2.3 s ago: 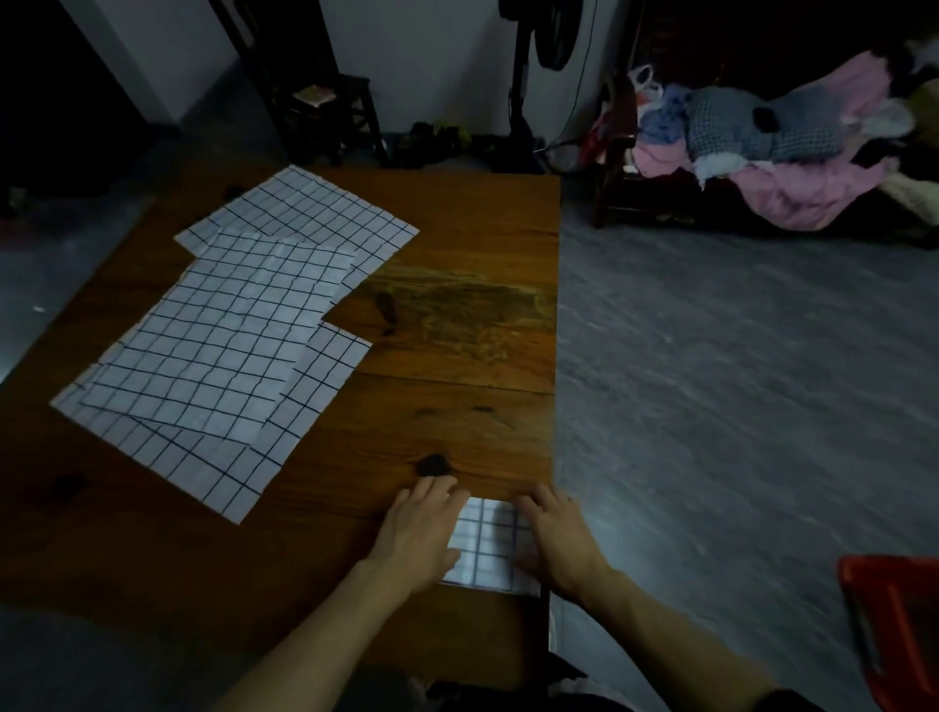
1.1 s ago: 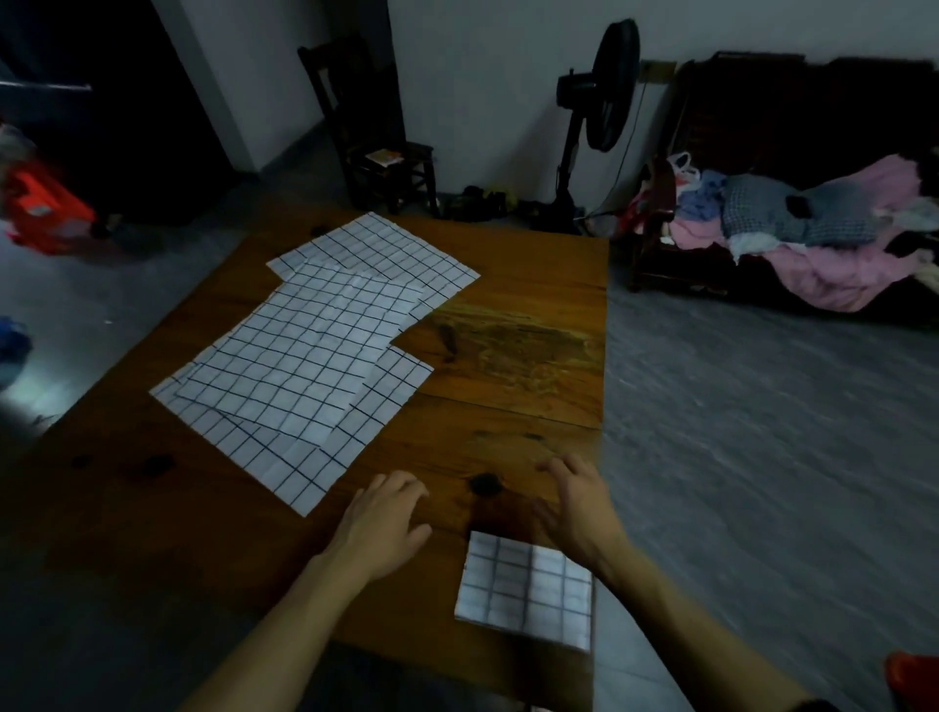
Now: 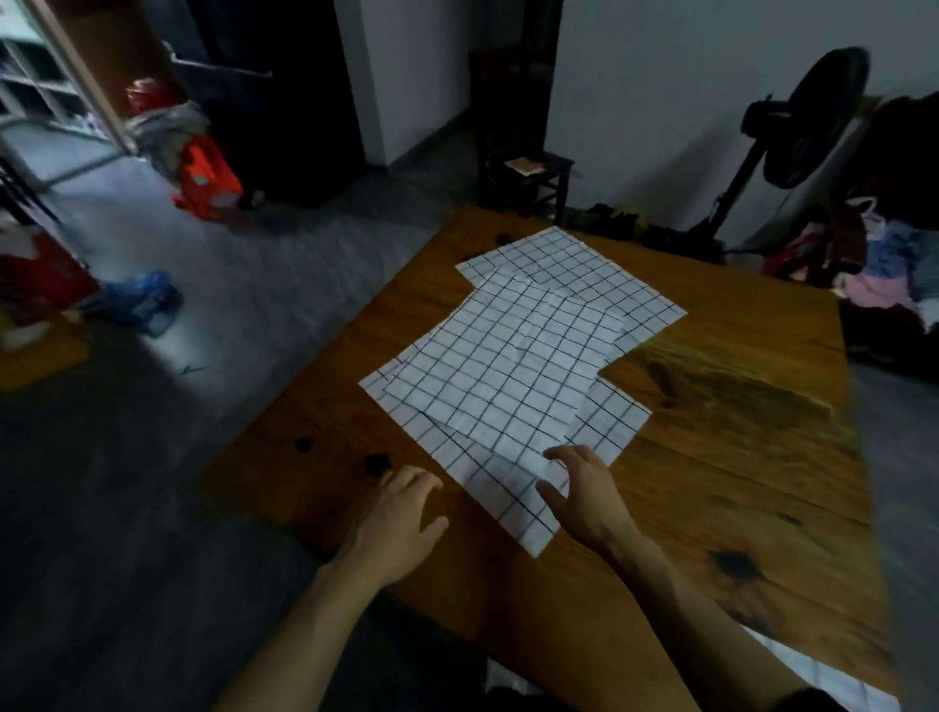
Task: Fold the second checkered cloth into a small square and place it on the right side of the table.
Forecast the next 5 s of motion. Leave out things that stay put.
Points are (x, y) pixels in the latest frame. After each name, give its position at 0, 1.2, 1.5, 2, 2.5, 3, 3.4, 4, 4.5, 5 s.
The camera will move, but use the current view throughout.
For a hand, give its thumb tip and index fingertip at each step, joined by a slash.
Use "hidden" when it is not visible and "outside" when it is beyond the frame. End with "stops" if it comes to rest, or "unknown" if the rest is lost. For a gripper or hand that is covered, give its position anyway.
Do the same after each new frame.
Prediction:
white checkered cloth: (506, 367) (506, 367) (508, 363) (510, 366) (495, 344) (461, 355) (410, 404) (382, 473) (395, 466) (410, 460)
left hand: (449, 509)/(447, 474) (422, 388)/(434, 369) (422, 400)/(438, 370) (420, 401)/(423, 393) (414, 367)/(420, 348) (374, 339)/(373, 338) (292, 394)/(288, 389) (261, 439)/(254, 436) (274, 404)/(278, 397) (347, 368)/(350, 362)
right hand: (536, 481)/(544, 449) (498, 436)/(517, 417) (502, 440)/(518, 420) (513, 444)/(514, 436) (529, 391)/(526, 397) (468, 400)/(472, 388) (408, 466)/(403, 456) (381, 539)/(377, 535) (421, 499)/(419, 495) (471, 465)/(464, 459)

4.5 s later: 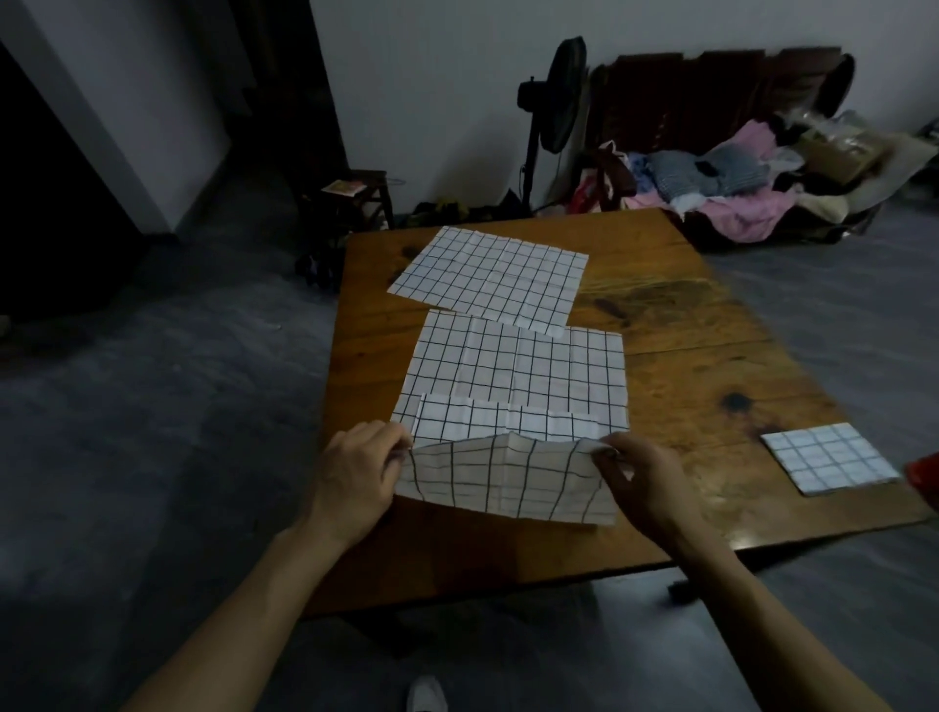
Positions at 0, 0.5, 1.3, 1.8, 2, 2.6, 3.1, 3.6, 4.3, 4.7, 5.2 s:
white checkered cloth: (506, 467) (487, 449) (498, 447) (499, 447) (500, 452) (501, 456) (499, 454) (499, 455) (495, 453) (501, 436) (536, 421)
left hand: (402, 464)/(410, 452) (418, 405)/(422, 396) (438, 415)/(442, 380) (485, 475)/(492, 427) (490, 492)/(487, 438) (440, 493)/(436, 450) (453, 522)/(464, 484) (437, 530)/(451, 490) (421, 494)/(428, 485) (456, 465)/(450, 461) (513, 447)/(496, 435)
right hand: (596, 457)/(591, 456) (596, 417)/(588, 416) (580, 433)/(587, 404) (507, 488)/(517, 446) (490, 504)/(515, 468) (561, 521)/(583, 474) (515, 510)/(522, 474) (560, 521)/(565, 490) (578, 499)/(573, 478) (493, 467)/(512, 442) (513, 448)/(514, 448)

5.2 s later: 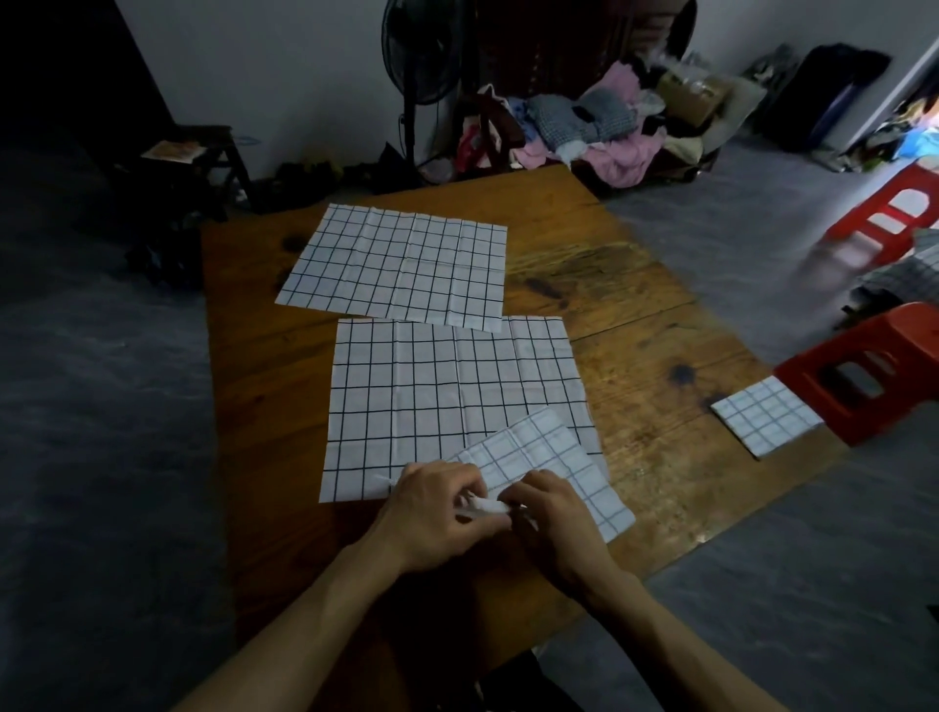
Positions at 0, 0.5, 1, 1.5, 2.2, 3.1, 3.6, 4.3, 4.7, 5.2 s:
white checkered cloth: (528, 477) (519, 486) (424, 507) (489, 555) (520, 540) (489, 517) (498, 505) stops
left hand: (510, 520)/(481, 503) (422, 505)/(423, 502) (332, 565)/(334, 557) (421, 636)/(426, 631) (458, 591)/(457, 588) (436, 515)/(413, 471) (470, 555)/(456, 513) (493, 573)/(483, 522) (471, 568)/(462, 518) (435, 566)/(436, 514)
right hand: (502, 511)/(500, 507) (554, 517)/(553, 518) (486, 529)/(481, 524) (570, 596)/(574, 592) (601, 563)/(591, 554) (557, 511)/(561, 493) (535, 559)/(530, 509) (503, 553)/(503, 504) (548, 554)/(541, 502) (576, 549)/(571, 496)

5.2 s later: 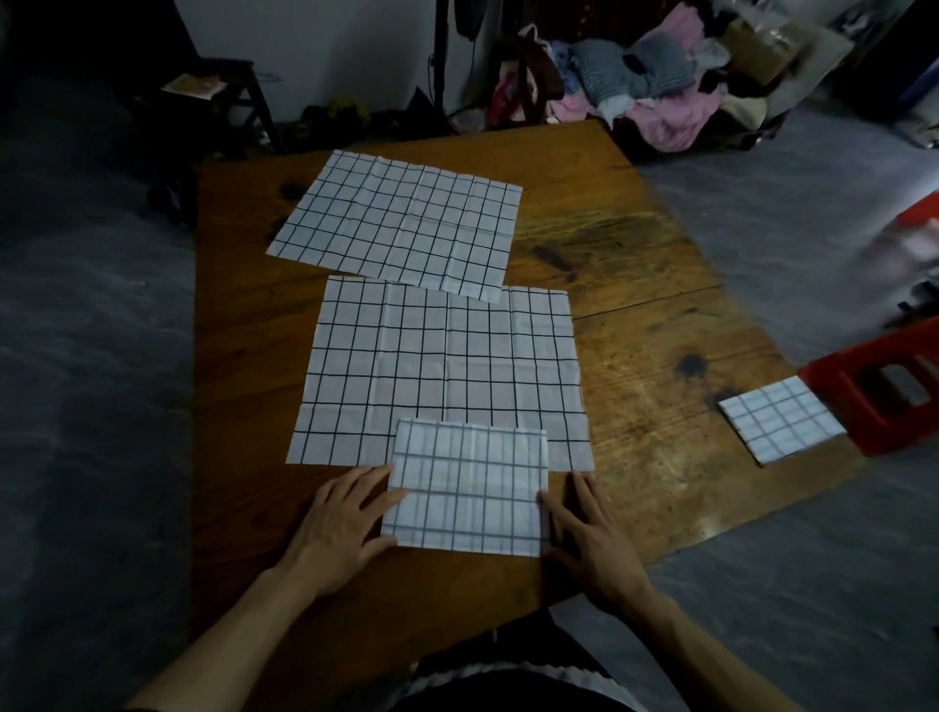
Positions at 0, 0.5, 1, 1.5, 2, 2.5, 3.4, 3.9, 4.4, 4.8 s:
white checkered cloth: (468, 487) (470, 488) (470, 486) (470, 486) (470, 472) (484, 456) (478, 485) (470, 477) (477, 477) (466, 477)
left hand: (395, 541)/(402, 489) (448, 547)/(457, 504) (418, 539)/(440, 504) (398, 533)/(417, 509) (433, 512)/(430, 509) (471, 463)/(457, 436) (443, 426)/(432, 423) (436, 485)/(438, 470) (458, 479)/(468, 430) (446, 481)/(450, 432)
right hand: (544, 541)/(546, 485) (533, 547)/(524, 507) (532, 542)/(544, 467) (529, 540)/(544, 465) (466, 531)/(472, 476) (514, 451)/(512, 448) (542, 436)/(534, 431) (520, 497)/(513, 475) (495, 483)/(488, 433) (494, 502)/(486, 441)

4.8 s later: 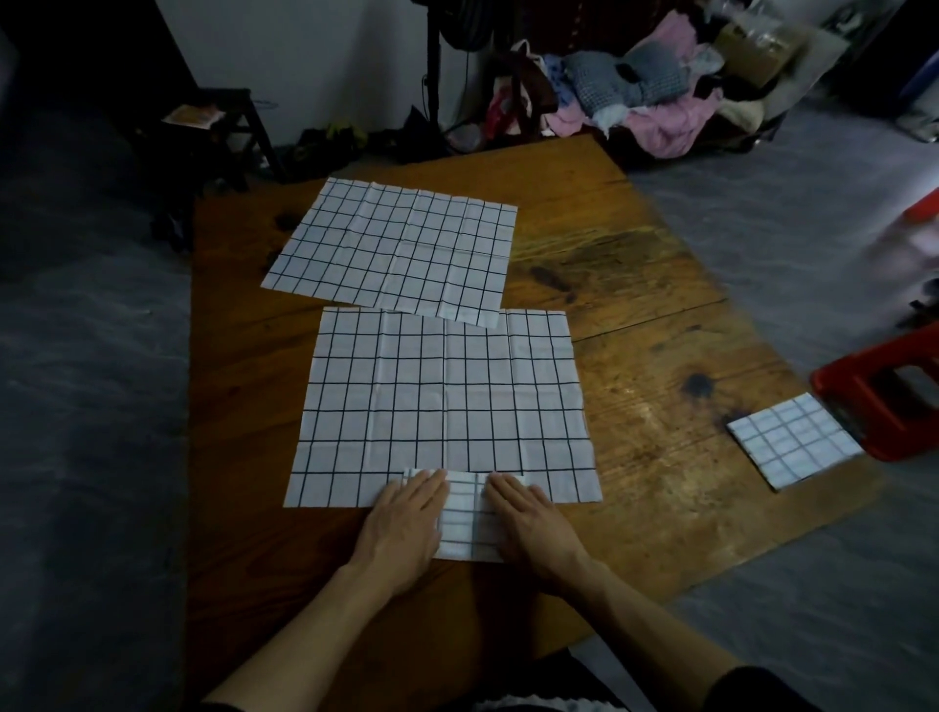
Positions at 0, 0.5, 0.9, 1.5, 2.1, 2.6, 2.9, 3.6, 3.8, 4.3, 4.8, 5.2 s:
white checkered cloth: (467, 515) (466, 516) (463, 516) (468, 519) (529, 490) (730, 563) outside outside outside (840, 338) (776, 365) (741, 348)
left hand: (446, 521)/(449, 469) (438, 515)/(433, 457) (436, 513)/(443, 450) (442, 485)/(441, 483) (476, 466)/(476, 465) (675, 526)/(680, 529) (866, 587)/(907, 593) outside (918, 362)/(934, 360) (804, 319)/(810, 317) (762, 339)/(760, 338) (707, 335)/(700, 322)
right hand: (496, 540)/(486, 476) (510, 529)/(502, 479) (508, 522)/(503, 467) (493, 486)/(495, 488) (575, 463)/(571, 465) (807, 549)/(815, 553) outside outside outside (886, 293)/(888, 308) (810, 339)/(811, 345) (779, 328)/(784, 331)

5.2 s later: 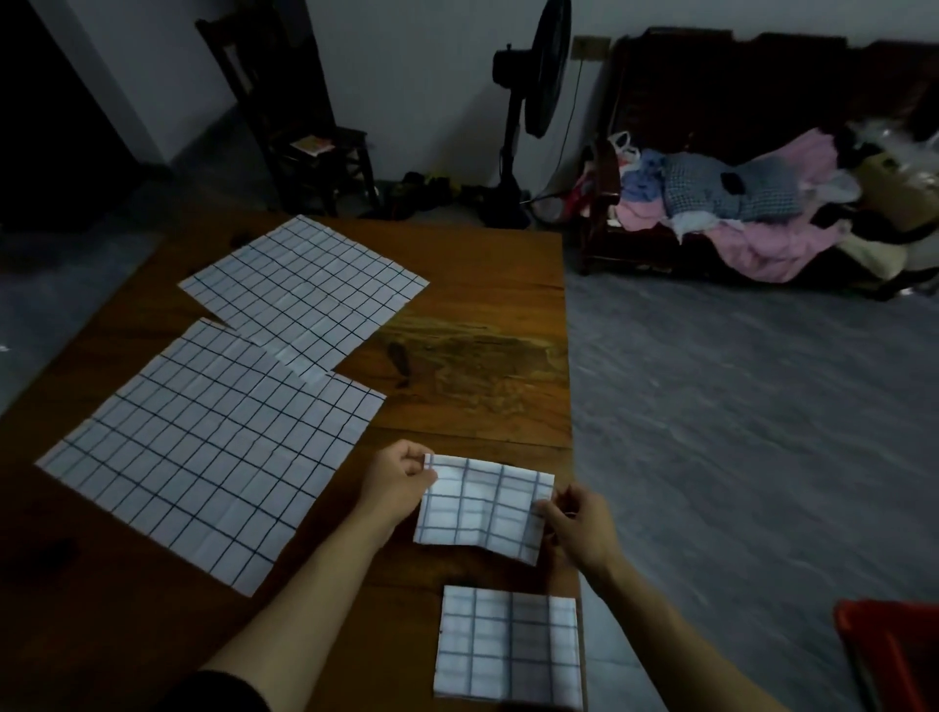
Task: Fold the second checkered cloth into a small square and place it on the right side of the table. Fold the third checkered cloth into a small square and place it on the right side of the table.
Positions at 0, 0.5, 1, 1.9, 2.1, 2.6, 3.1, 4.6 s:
left hand: (432, 474)/(431, 457) (434, 481)/(428, 463) (448, 439)/(448, 418) (227, 684)/(227, 632) outside/(76, 698) outside outside outside
right hand: (538, 504)/(545, 509) (554, 517)/(552, 510) (571, 472)/(577, 453) (419, 589)/(427, 536) (304, 681)/(315, 619) outside outside outside

